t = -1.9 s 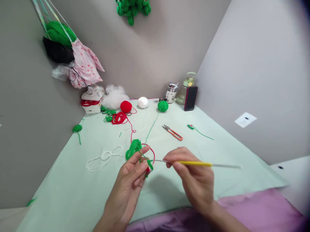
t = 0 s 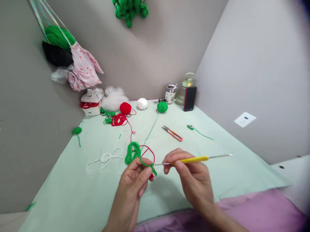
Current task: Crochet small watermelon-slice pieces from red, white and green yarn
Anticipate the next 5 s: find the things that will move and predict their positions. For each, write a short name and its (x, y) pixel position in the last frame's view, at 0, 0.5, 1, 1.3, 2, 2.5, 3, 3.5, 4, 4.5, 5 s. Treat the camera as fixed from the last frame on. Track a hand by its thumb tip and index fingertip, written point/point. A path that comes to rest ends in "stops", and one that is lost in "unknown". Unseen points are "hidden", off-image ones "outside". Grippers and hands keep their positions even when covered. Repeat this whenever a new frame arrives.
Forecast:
yellow-handled crochet hook: (194, 160) (191, 160) (194, 174) (186, 181) (190, 161) (192, 160) (197, 166) (185, 154) (189, 199) (181, 200) (184, 153)
left hand: (153, 162)/(151, 164) (153, 163)/(152, 166) (155, 166)/(152, 157) (157, 169)/(147, 147) (153, 166)/(147, 149) (152, 163)/(147, 148) (152, 161)/(151, 150) (154, 165)/(151, 151) stops
right hand: (174, 160)/(166, 163) (173, 161)/(165, 164) (170, 169)/(162, 173) (161, 177)/(154, 176) (172, 164)/(163, 167) (172, 163)/(163, 166) (171, 165)/(164, 163) (172, 157)/(165, 163) (165, 177)/(154, 173) (162, 176)/(152, 174) (170, 156)/(163, 160)

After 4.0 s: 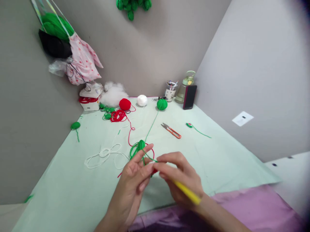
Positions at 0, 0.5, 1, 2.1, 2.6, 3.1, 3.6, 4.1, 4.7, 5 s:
yellow-handled crochet hook: (186, 191) (178, 191) (183, 148) (180, 184) (183, 147) (168, 195) (186, 174) (185, 158) (187, 156) (192, 162)
crocheted watermelon slice in progress: (154, 169) (153, 168) (155, 162) (153, 167) (156, 163) (150, 161) (154, 163) (155, 163) (155, 163) (154, 160)
left hand: (152, 158)/(149, 145) (153, 157)/(150, 145) (154, 159)/(151, 146) (151, 156)/(150, 146) (154, 158)/(152, 146) (153, 158)/(147, 143) (155, 157)/(148, 143) (157, 158)/(148, 143) (153, 156)/(144, 139) (152, 155)/(142, 139)
right hand: (164, 171)/(153, 166) (160, 169)/(151, 167) (169, 150)/(162, 154) (162, 166)/(154, 164) (171, 151)/(163, 155) (159, 173)/(147, 169) (164, 163)/(154, 164) (166, 159)/(158, 160) (169, 157)/(162, 158) (171, 158)/(162, 160)

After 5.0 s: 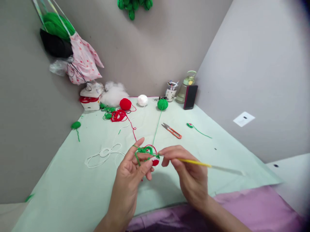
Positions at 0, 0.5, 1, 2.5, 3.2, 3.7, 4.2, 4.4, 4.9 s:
yellow-handled crochet hook: (194, 162) (191, 155) (180, 187) (189, 197) (197, 163) (183, 147) (177, 203) (196, 174) (188, 182)
crocheted watermelon slice in progress: (155, 160) (153, 165) (153, 171) (155, 173) (150, 167) (154, 166) (150, 166) (150, 164) (152, 167)
loose bundle of green yarn: (146, 153) (146, 153) hidden (144, 159) (151, 172) (151, 172) stops
left hand: (153, 156)/(142, 139) (153, 158)/(145, 142) (153, 160)/(152, 162) (152, 160)/(149, 143) (151, 156)/(150, 144) (154, 160)/(151, 145) (153, 161)/(144, 144) (150, 157)/(148, 145) (150, 156)/(150, 147)
right hand: (173, 158)/(163, 161) (174, 156)/(164, 160) (160, 180)/(151, 164) (163, 176)/(153, 169) (173, 161)/(163, 163) (172, 150)/(163, 158) (159, 175)/(147, 172) (169, 166)/(158, 164) (165, 167)/(155, 164)

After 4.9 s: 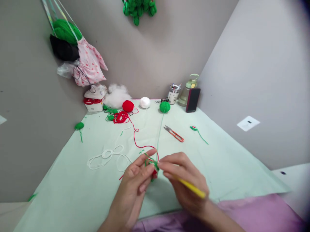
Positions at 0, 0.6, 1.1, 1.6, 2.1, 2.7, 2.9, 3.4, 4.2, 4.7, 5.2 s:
yellow-handled crochet hook: (192, 187) (186, 157) (191, 158) (194, 160) (195, 162) (190, 174) (189, 170) (187, 162) (199, 183) (201, 174) (192, 177)
left hand: (154, 159)/(153, 150) (158, 162)/(155, 151) (156, 161)/(155, 160) (154, 161)/(153, 162) (154, 162)/(153, 163) (157, 163)/(149, 144) (162, 166)/(158, 151) (155, 161)/(151, 147) (153, 163)/(148, 149) (155, 160)/(152, 146) (154, 158)/(154, 147)
right hand: (168, 170)/(158, 167) (168, 159)/(162, 160) (172, 156)/(164, 159) (174, 160)/(165, 164) (173, 160)/(166, 165) (167, 168)/(158, 169) (167, 163)/(159, 165) (168, 164)/(162, 165) (173, 173)/(162, 176) (175, 167)/(164, 167) (167, 168)/(159, 164)

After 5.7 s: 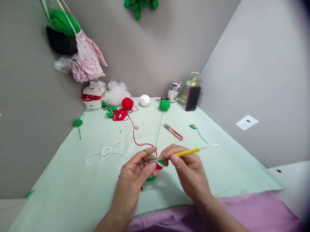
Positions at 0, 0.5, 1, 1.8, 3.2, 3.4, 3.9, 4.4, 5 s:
yellow-handled crochet hook: (186, 153) (195, 183) (197, 170) (186, 175) (193, 159) (193, 156) (197, 157) (196, 157) (189, 180)
crocheted watermelon slice in progress: (159, 164) (153, 163) (153, 163) (158, 168) (158, 164) (159, 168) (158, 168) (158, 169) (160, 171)
loose bundle of green yarn: (151, 177) (143, 170) (150, 178) (144, 169) (152, 177) (152, 180) stops
left hand: (156, 159)/(155, 149) (154, 161)/(152, 150) (153, 157)/(150, 143) (158, 162)/(152, 146) (158, 161)/(155, 150) (158, 161)/(156, 155) (158, 159)/(155, 161) (156, 159)/(156, 163) (162, 163)/(151, 142)
right hand: (171, 156)/(164, 157) (169, 172)/(157, 172) (172, 164)/(163, 164) (161, 166)/(154, 163) (172, 157)/(163, 162) (174, 154)/(167, 158) (176, 157)/(169, 161) (175, 157)/(167, 162) (165, 169)/(156, 168)

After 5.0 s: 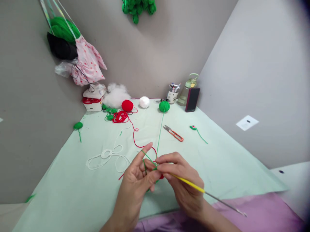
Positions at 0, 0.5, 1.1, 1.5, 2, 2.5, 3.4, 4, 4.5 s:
yellow-handled crochet hook: (189, 183) (194, 166) (201, 189) (175, 210) (192, 179) (179, 150) (196, 160) (193, 152) (211, 144)
crocheted watermelon slice in progress: (160, 174) (159, 170) (157, 166) (157, 169) (156, 167) (153, 172) (156, 165) (166, 164) (208, 169)
loose bundle of green yarn: (153, 184) (148, 184) (142, 176) (151, 188) (152, 187) (152, 186) (153, 176) (154, 178) hidden
left hand: (161, 166)/(150, 144) (154, 160)/(150, 147) (158, 164)/(150, 151) (158, 166)/(152, 147) (157, 164)/(153, 150) (156, 167)/(157, 150) (155, 158)/(150, 144) (156, 160)/(155, 153) unknown
right hand: (165, 172)/(156, 171) (174, 165)/(165, 167) (171, 174)/(161, 176) (163, 178)/(151, 177) (167, 169)/(158, 168) (172, 153)/(166, 160) (173, 162)/(165, 163) (180, 154)/(174, 158) (206, 151)/(202, 158)

